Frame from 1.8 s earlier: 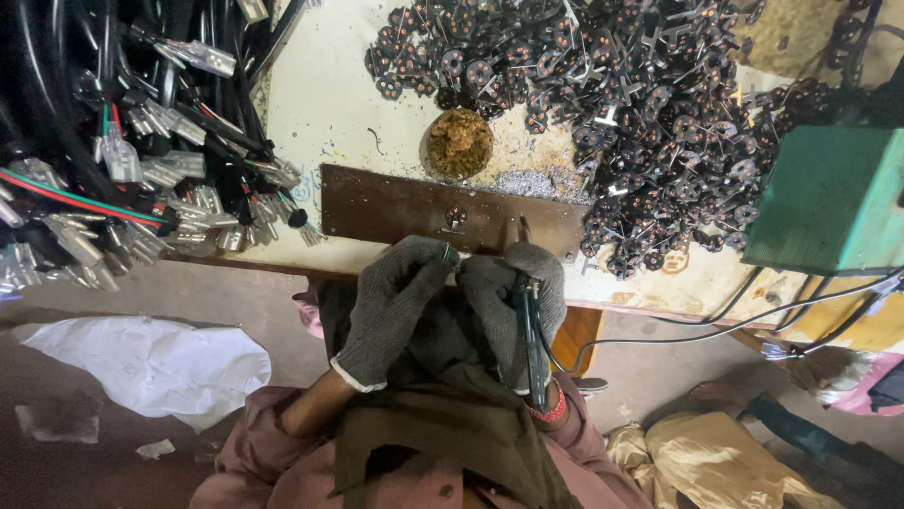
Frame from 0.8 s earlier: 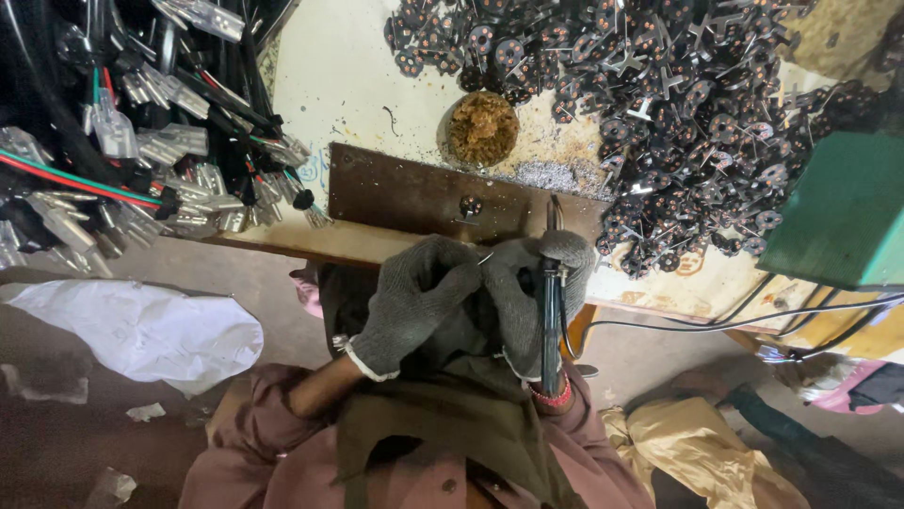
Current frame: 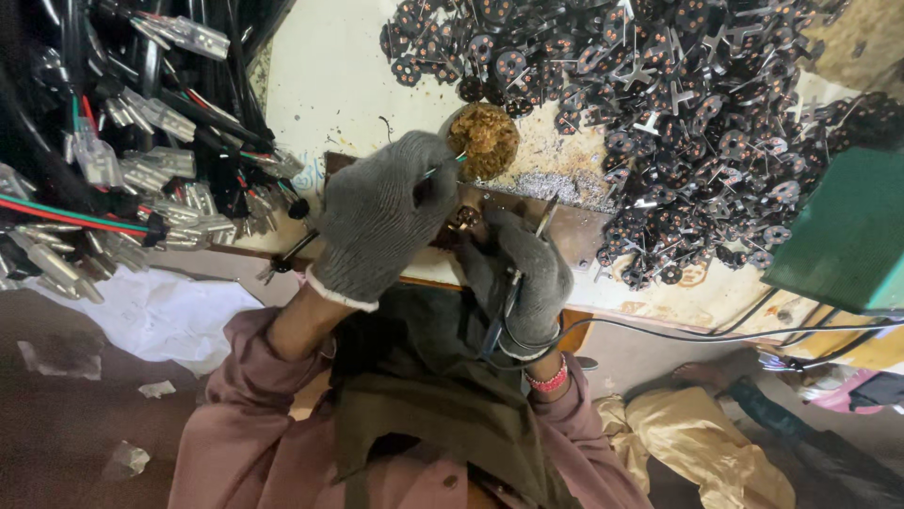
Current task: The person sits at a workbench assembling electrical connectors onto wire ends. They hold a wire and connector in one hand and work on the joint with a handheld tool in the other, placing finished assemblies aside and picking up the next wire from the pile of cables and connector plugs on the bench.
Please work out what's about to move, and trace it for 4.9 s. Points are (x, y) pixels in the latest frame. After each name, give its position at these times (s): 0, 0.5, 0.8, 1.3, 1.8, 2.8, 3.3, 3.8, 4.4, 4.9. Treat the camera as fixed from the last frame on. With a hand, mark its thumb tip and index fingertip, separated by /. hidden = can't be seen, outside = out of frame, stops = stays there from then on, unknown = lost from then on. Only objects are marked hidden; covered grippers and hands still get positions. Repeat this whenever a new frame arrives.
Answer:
soldering iron with blue handle: (514, 283) (512, 278) (525, 283) (518, 312) (512, 312) (517, 311) (508, 309) (514, 307) (513, 311) (593, 305)
black cable with colored wires: (302, 243) (304, 278) (302, 267) (308, 258) (316, 255) (312, 247) stops
left hand: (450, 172)/(441, 164) (440, 231)/(435, 218) (449, 233)/(442, 224) (455, 243)/(447, 231) (459, 237)/(453, 229) (460, 246)/(461, 227) (462, 239)/(457, 227) (463, 237)/(455, 226) (464, 248)/(454, 231) (459, 241)/(460, 227)
right hand: (465, 247)/(503, 232) (463, 243)/(494, 227) (486, 264)/(507, 244) (495, 298)/(508, 280) (484, 295)/(498, 276) (494, 294)/(508, 269) (482, 288)/(498, 272) (485, 281)/(500, 267) (482, 288)/(496, 272) (578, 306)/(569, 282)

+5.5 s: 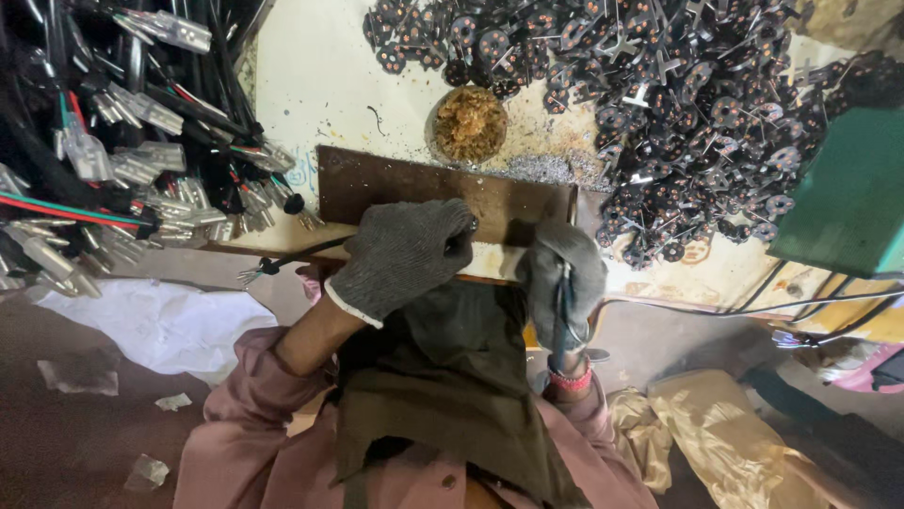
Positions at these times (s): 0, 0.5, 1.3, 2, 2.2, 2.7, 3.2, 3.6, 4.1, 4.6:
soldering iron with blue handle: (565, 280) (553, 285) (554, 267) (502, 302) (495, 297) (532, 303) (532, 287) (532, 289) (542, 279) (544, 278)
black cable with colored wires: (322, 246) (331, 247) (332, 259) (469, 246) (468, 246) (344, 287) (462, 247) (473, 243) (473, 239) (480, 243)
round black contact disc: (472, 223) (475, 225) (478, 220) (480, 215) (478, 216) (475, 210) (468, 207) (462, 205) (466, 204) (472, 210)
left hand: (463, 239)/(461, 227) (467, 244)/(457, 234) (477, 242)/(464, 227) (477, 238)/(461, 228) (476, 236)/(460, 225) (472, 225)/(464, 220) (449, 254)/(456, 219) (460, 249)/(456, 239) (462, 247)/(460, 236) (469, 251)/(464, 243)
right hand: (560, 276)/(560, 252) (532, 243)/(540, 228) (504, 234)/(528, 218) (469, 286)/(487, 256) (485, 268)/(486, 244) (542, 316)/(524, 264) (485, 256)/(526, 237) (481, 259)/(522, 238) (510, 253)/(515, 226) (491, 247)/(538, 223)

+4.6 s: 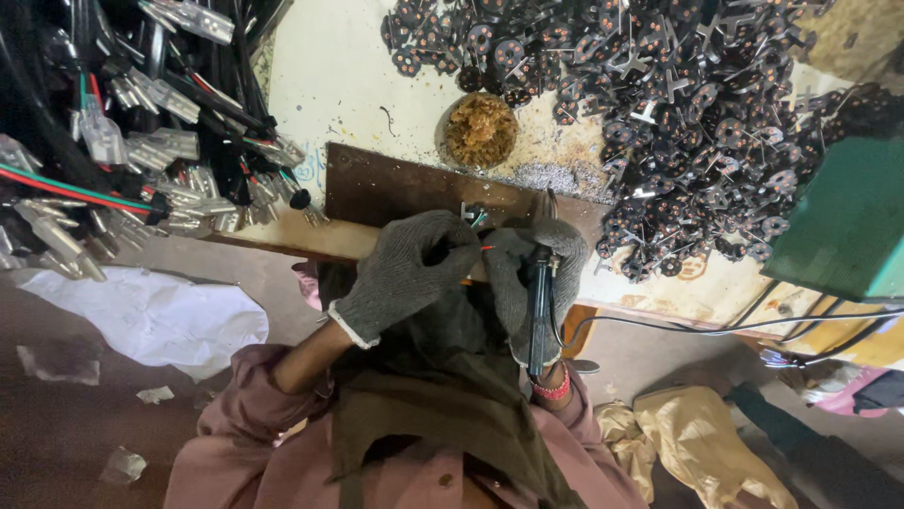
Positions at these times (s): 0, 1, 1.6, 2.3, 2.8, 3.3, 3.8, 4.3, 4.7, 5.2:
soldering iron with blue handle: (542, 286) (526, 290) (531, 279) (527, 278) (528, 276) (529, 313) (521, 317) (522, 314) (523, 316) (512, 317)
black cable with colored wires: (482, 247) (467, 252) (475, 248) (339, 273) stops
round black contact disc: (476, 215) (460, 218) (482, 229) stops
left hand: (471, 255)/(466, 247) (452, 256)/(449, 248) (463, 246)/(469, 227) (476, 238)/(473, 225) (474, 242)/(473, 223) (472, 246)/(471, 227) (473, 253)/(475, 233) stops
right hand: (491, 253)/(540, 232) (488, 257)/(517, 246) (496, 245)/(518, 227) (484, 250)/(504, 220) (486, 248)/(508, 222) (499, 288)/(511, 279) (492, 290)/(507, 284) (490, 300)/(509, 282) (492, 297)/(511, 284) (495, 285)/(500, 281)

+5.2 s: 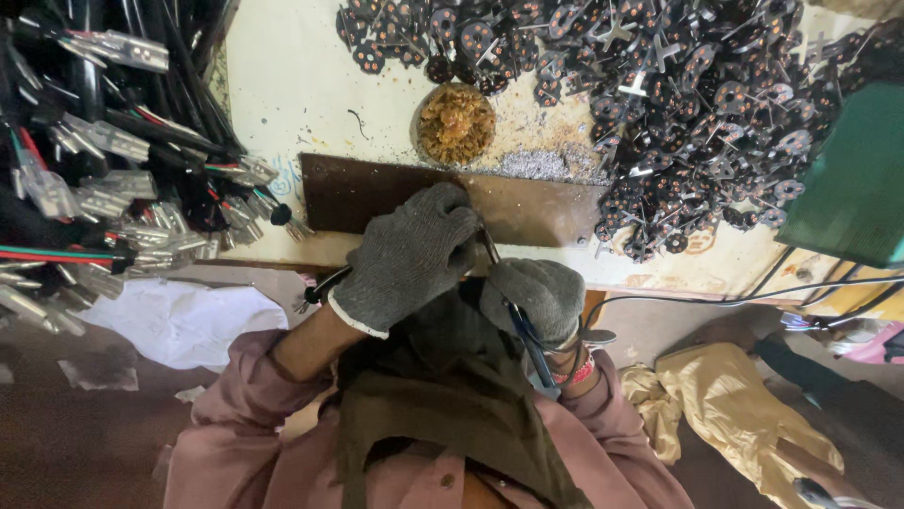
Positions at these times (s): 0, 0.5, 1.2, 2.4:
soldering iron with blue handle: (513, 308) (516, 303) (519, 308) (592, 268)
black cable with colored wires: (332, 280) (331, 280) (333, 280) (300, 285)
round black contact disc: (477, 221) (479, 218) (481, 224) (438, 204)
left hand: (467, 246)/(469, 221) (470, 244)/(466, 222) (473, 253)/(464, 231) (432, 225)/(419, 219)
right hand: (493, 276)/(497, 274) (495, 275)/(504, 274) (496, 283)/(504, 274) (535, 207)/(567, 193)

